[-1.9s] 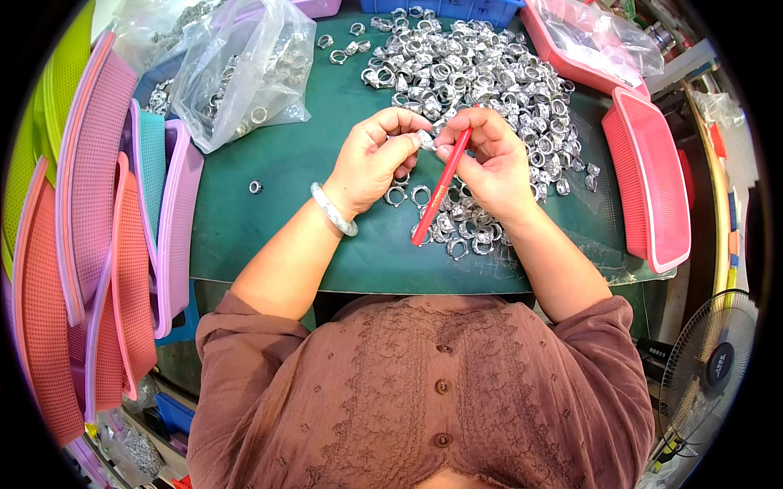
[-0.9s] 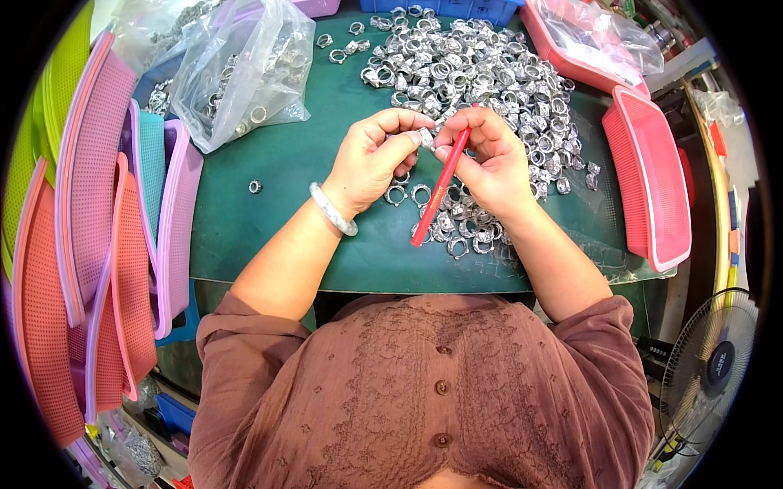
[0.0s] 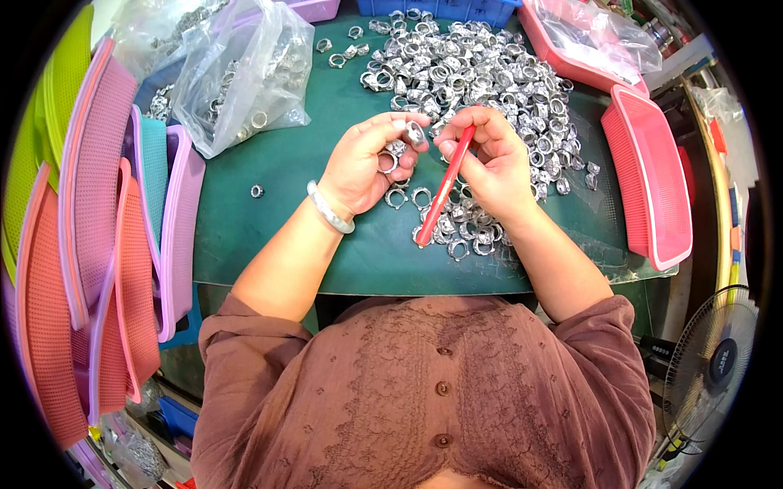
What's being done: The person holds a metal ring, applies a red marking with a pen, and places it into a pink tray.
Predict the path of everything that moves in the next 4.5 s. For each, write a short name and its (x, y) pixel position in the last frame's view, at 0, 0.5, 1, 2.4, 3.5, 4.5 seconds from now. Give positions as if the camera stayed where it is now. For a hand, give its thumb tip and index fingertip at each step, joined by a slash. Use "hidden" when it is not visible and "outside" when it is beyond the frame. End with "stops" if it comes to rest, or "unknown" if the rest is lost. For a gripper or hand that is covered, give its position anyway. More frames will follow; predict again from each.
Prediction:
red pen: (447, 185) (484, 179) (503, 178) (606, 215) (619, 218) (619, 218)
small bunch of silver rings: (405, 143) (392, 139) (239, 78) hidden hidden hidden
silver metal ring: (438, 128) (443, 120) (442, 127) (594, 180) stops
silver metal ring: hidden hidden hidden (394, 147) (447, 128) (446, 134)
left hand: (400, 123)/(425, 121) (383, 116)/(416, 118) (232, 39)/(241, 24) (403, 157)/(392, 141) (440, 143)/(441, 114) (441, 149)/(440, 121)
right hand: (444, 147)/(453, 124) (455, 134)/(457, 116) (445, 139)/(435, 125) (602, 188)/(597, 180) (453, 141)/(446, 117) (456, 141)/(443, 120)

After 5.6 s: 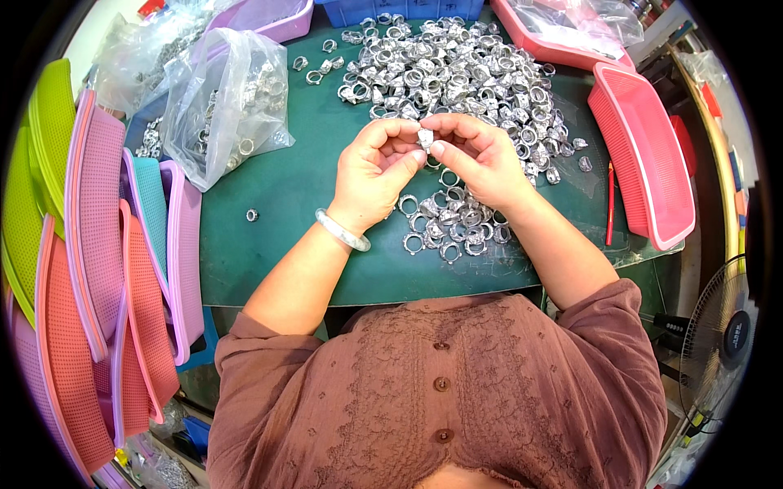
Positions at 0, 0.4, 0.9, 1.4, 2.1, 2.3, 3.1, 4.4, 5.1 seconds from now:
silver metal ring: (425, 138) (422, 142) (421, 144) (422, 142) (422, 143) (421, 144) (422, 145) (423, 145) (211, 83)
left hand: (421, 156)/(418, 127) (415, 149)/(419, 131) (414, 148)/(420, 130) (418, 154)/(419, 127) (419, 155)/(417, 120) (419, 154)/(417, 120) (421, 159)/(415, 117) (420, 152)/(414, 113) (209, 96)/(202, 67)
right hand: (434, 146)/(423, 124) (433, 152)/(420, 128) (434, 157)/(418, 131) (435, 157)/(419, 127) (434, 155)/(423, 121) (433, 158)/(422, 123) (434, 154)/(426, 111) (432, 158)/(426, 111) (528, 197)/(524, 173)

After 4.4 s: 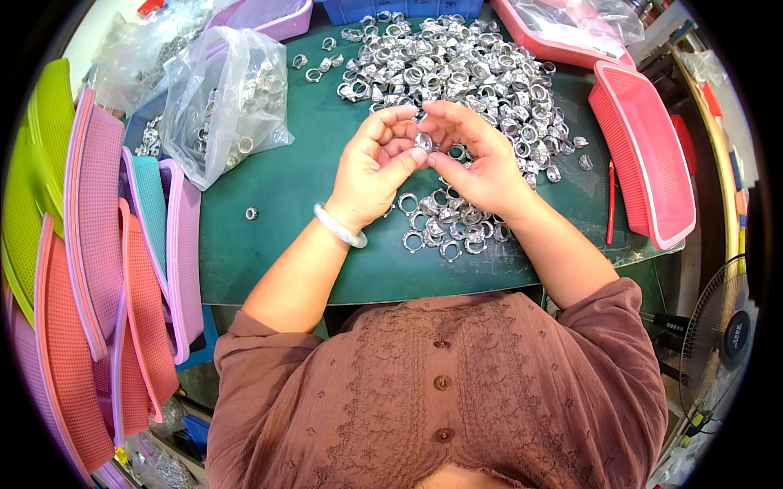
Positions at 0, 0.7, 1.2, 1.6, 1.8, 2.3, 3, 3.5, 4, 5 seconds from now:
silver metal ring: (423, 143) (211, 80) hidden hidden hidden hidden hidden hidden hidden hidden
pair of silver rings: hidden (647, 179) (647, 179) (642, 170) (640, 167) (641, 156) (637, 147) (530, 90) (436, 126) (432, 132)
left hand: (420, 150)/(414, 111) (209, 94)/(202, 65) (188, 135)/(195, 126) (209, 95)/(209, 71) (290, 96)/(295, 69) (428, 176)/(438, 149) (424, 194)/(435, 169) (468, 143)/(459, 86) (439, 150)/(432, 115) (418, 133)/(428, 117)
right hand: (432, 156)/(427, 109) (529, 196)/(525, 172) (643, 189)/(639, 164) (609, 171)/(608, 163) (622, 168)/(622, 159) (634, 165)/(635, 152) (634, 156)/(634, 144) (518, 109)/(517, 77) (440, 145)/(438, 118) (446, 147)/(439, 125)

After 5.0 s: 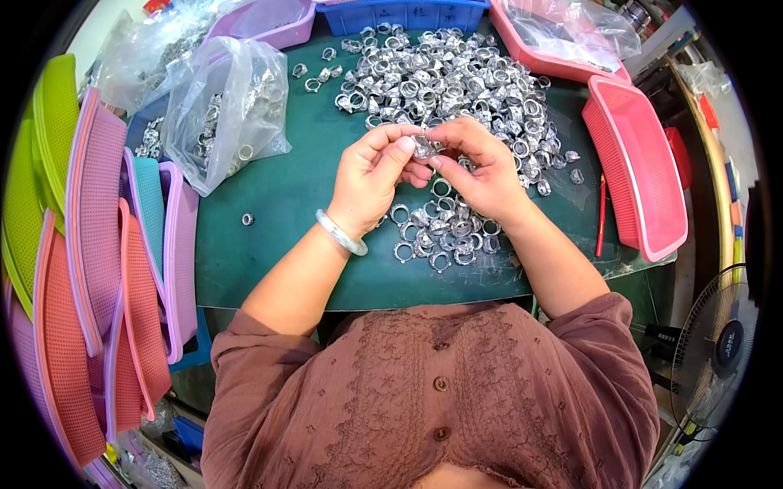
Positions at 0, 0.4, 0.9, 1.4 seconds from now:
left hand: (411, 146)/(421, 130) (423, 158)/(428, 130) (419, 151)/(430, 136) (416, 149)/(429, 139)
right hand: (438, 160)/(431, 139) (437, 157)/(431, 147) (436, 159)/(429, 147) (447, 151)/(444, 125)

